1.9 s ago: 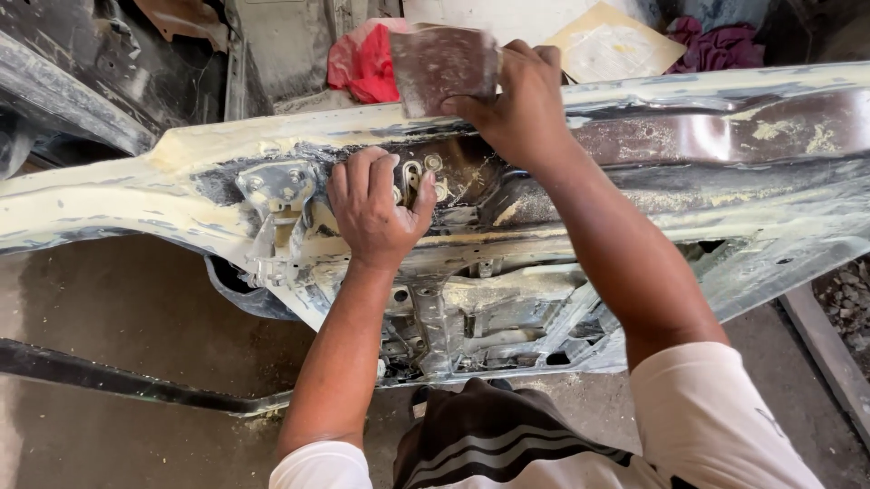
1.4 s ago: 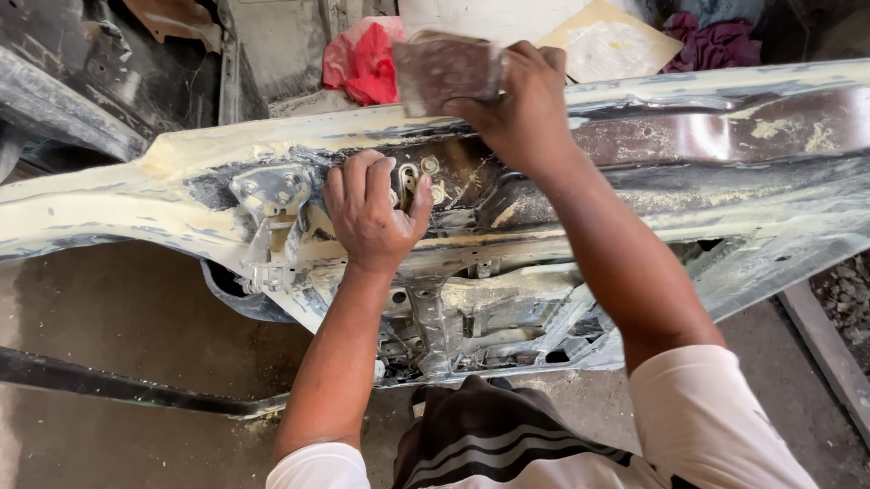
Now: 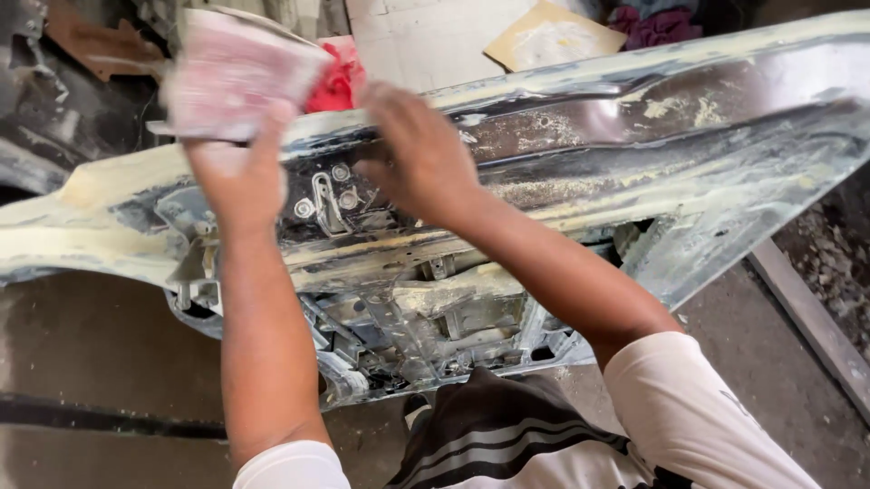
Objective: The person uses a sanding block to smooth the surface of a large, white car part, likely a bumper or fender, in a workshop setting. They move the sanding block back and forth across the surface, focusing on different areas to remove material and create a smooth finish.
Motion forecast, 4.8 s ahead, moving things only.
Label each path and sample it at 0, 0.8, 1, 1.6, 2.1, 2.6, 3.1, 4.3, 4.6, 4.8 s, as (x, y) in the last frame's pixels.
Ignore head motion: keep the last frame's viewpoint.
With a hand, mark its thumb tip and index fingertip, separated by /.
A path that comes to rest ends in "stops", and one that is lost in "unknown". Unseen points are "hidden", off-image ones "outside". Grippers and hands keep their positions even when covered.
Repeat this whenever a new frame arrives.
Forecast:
folded reddish sandpaper: (242, 76) (337, 61) (383, 67) (470, 76) (550, 72) (537, 96) (542, 110) (585, 117) (593, 131) (580, 128)
car door patched with white filler: (455, 231) (485, 224) (491, 229) (508, 222) (507, 229) (514, 230) (518, 227) (527, 232) (533, 234) (535, 232)
left hand: (281, 110)/(227, 72) (374, 91)/(336, 58) (410, 86)/(383, 46) (480, 86)/(482, 76) (525, 97)/(525, 85) (497, 104)/(518, 94) (499, 127)/(525, 98) (551, 120)/(571, 102) (575, 115)/(574, 114) (554, 117)/(556, 116)
right hand: (357, 162)/(370, 87) (409, 196)/(416, 115) (441, 180)/(456, 100) (665, 92)/(701, 65) (639, 104)/(695, 40) (632, 105)/(690, 45) (637, 101)/(694, 47) (634, 109)/(688, 44) stops

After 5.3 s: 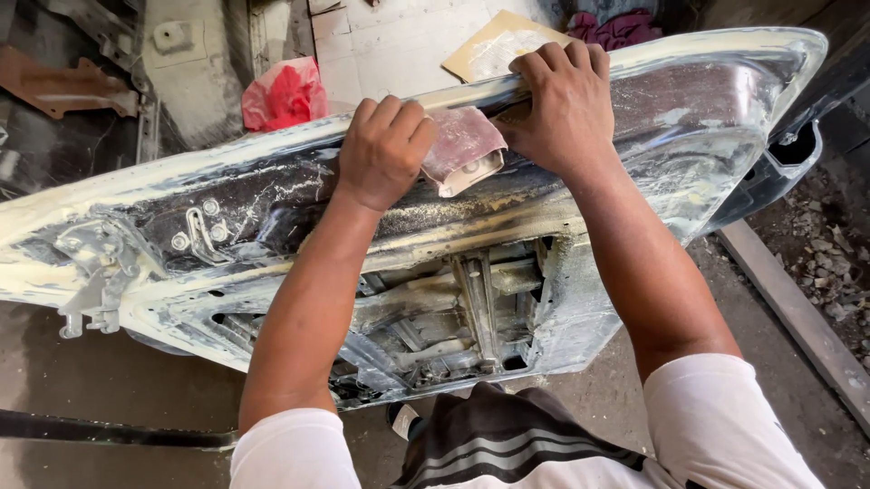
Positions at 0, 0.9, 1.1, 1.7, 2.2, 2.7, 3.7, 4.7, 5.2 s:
folded reddish sandpaper: (457, 147) (425, 95) (431, 96) (455, 105) (406, 117) (453, 104) (436, 101) (313, 109) (337, 108)
left hand: (422, 122)/(417, 133) (415, 100)/(393, 116) (411, 102)/(401, 112) (422, 106)/(414, 113) (397, 112)/(372, 126) (418, 100)/(417, 112) (394, 104)/(394, 114) (346, 120)/(323, 88) (366, 118)/(348, 92)
right hand: (491, 122)/(525, 70) (447, 110)/(474, 80) (449, 110)/(466, 82) (444, 121)/(468, 42) (447, 134)/(467, 42) (449, 129)/(468, 37) (461, 120)/(468, 37) (388, 177)/(402, 110) (436, 158)/(472, 97)

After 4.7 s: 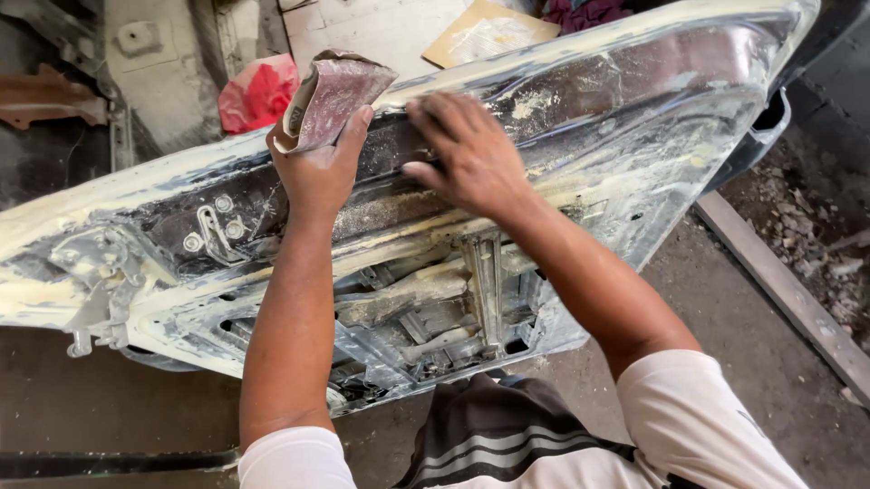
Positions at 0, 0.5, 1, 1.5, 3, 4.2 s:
folded reddish sandpaper: (332, 101) (357, 98) (404, 77) (460, 104) (458, 127) (532, 90)
car door patched with white filler: (401, 238) (406, 238) (400, 234) (401, 241) (417, 230) (445, 221)
left hand: (365, 110)/(341, 79) (387, 107)/(368, 81) (422, 99)/(404, 90) (476, 92)/(443, 98) (445, 109)/(443, 103) (559, 88)/(522, 77)
right hand: (404, 169)/(414, 99) (450, 147)/(482, 84) (593, 48)/outside (557, 71)/(591, 33) (557, 73)/(601, 37) (613, 93)/(664, 20)

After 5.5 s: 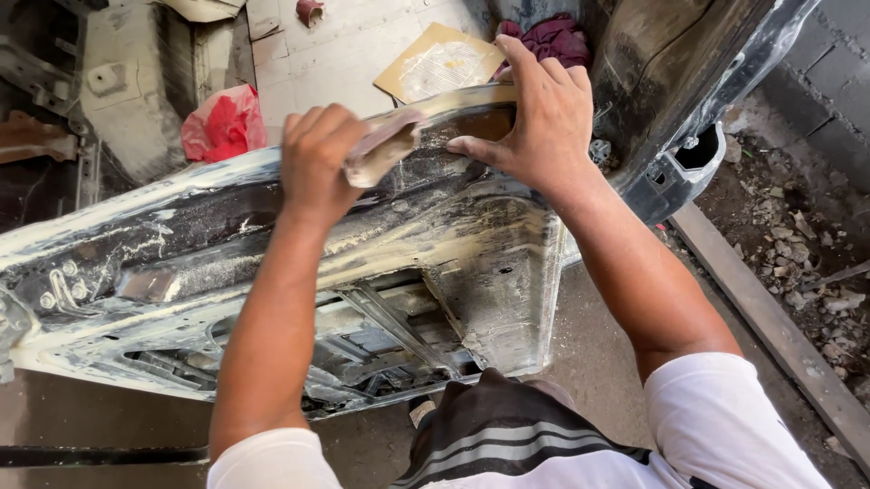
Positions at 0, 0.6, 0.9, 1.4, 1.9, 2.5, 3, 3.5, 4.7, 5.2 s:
folded reddish sandpaper: (381, 145) (424, 150) (378, 152) (436, 133) (433, 148) (189, 216) (191, 214) (187, 208) (358, 104) (369, 108)
car door patched with white filler: (299, 274) (292, 279) (290, 278) (288, 286) (287, 284) (272, 288) (258, 298) (243, 296) (259, 283) (260, 290)
left hand: (402, 143)/(372, 140) (406, 126)/(404, 126) (385, 149)/(368, 138) (423, 131)/(416, 126) (406, 131)/(411, 131) (233, 211)/(205, 196) (215, 198)/(200, 196) (211, 193)/(196, 190) (365, 136)/(348, 128) (371, 137)/(347, 127)
right hand: (454, 152)/(507, 42) (465, 148)/(499, 44) (456, 148)/(494, 46) (459, 151)/(501, 54) (475, 149)/(508, 58) (438, 151)/(449, 109) (268, 238)/(275, 164) (432, 141)/(464, 113) (423, 146)/(468, 87) (415, 156)/(463, 90)

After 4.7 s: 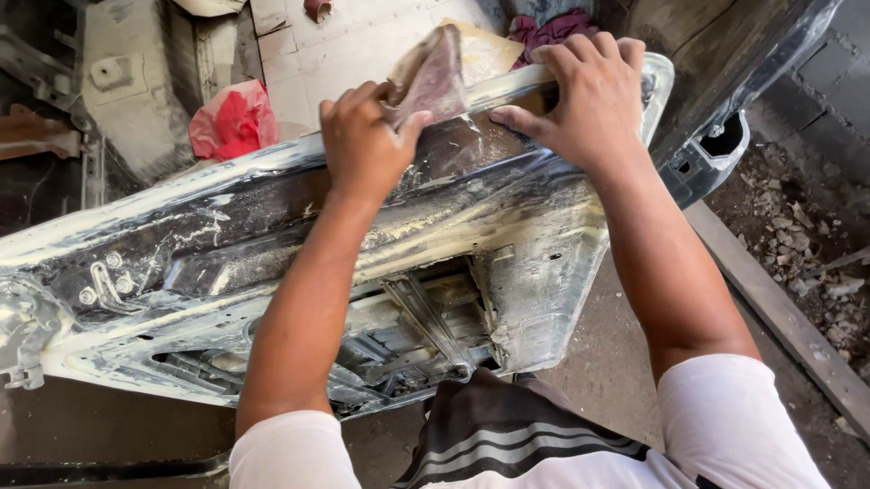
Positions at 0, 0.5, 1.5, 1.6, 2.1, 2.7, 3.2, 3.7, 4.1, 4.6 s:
folded reddish sandpaper: (428, 82) (436, 86) (437, 76) (424, 85) (466, 70) (457, 68) (419, 92) (323, 108) (308, 114) (350, 148)
left hand: (432, 115)/(415, 106) (436, 117)/(411, 106) (445, 115)/(416, 107) (430, 122)/(399, 111) (454, 103)/(425, 97) (448, 113)/(421, 100) (426, 121)/(400, 112) (350, 138)/(325, 143) (347, 142)/(313, 115) (366, 136)/(357, 123)
right hand: (497, 123)/(545, 62) (490, 133)/(541, 66) (487, 136)/(537, 63) (483, 136)/(537, 63) (483, 140)/(541, 60) (488, 138)/(541, 63) (484, 141)/(539, 61) (497, 127)/(551, 42) (378, 205)/(414, 121) (562, 95)/(605, 58)

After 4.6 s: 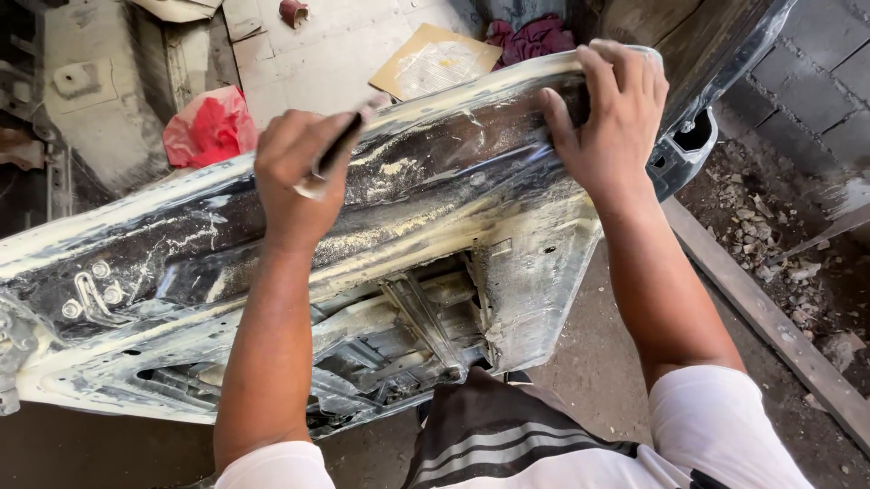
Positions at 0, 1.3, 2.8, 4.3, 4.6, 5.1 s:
folded reddish sandpaper: (340, 143) (448, 152) (451, 154) (455, 155) (484, 142) (450, 153)
left hand: (357, 130)/(348, 117) (424, 129)/(431, 130) (423, 133)/(426, 133) (427, 136)/(430, 131) (454, 119)/(462, 119) (423, 136)/(433, 129)
right hand: (546, 92)/(587, 55) (536, 82)/(565, 57) (542, 72)/(552, 59) (545, 74)/(545, 64) (545, 72)/(541, 63) (546, 72)/(543, 58)

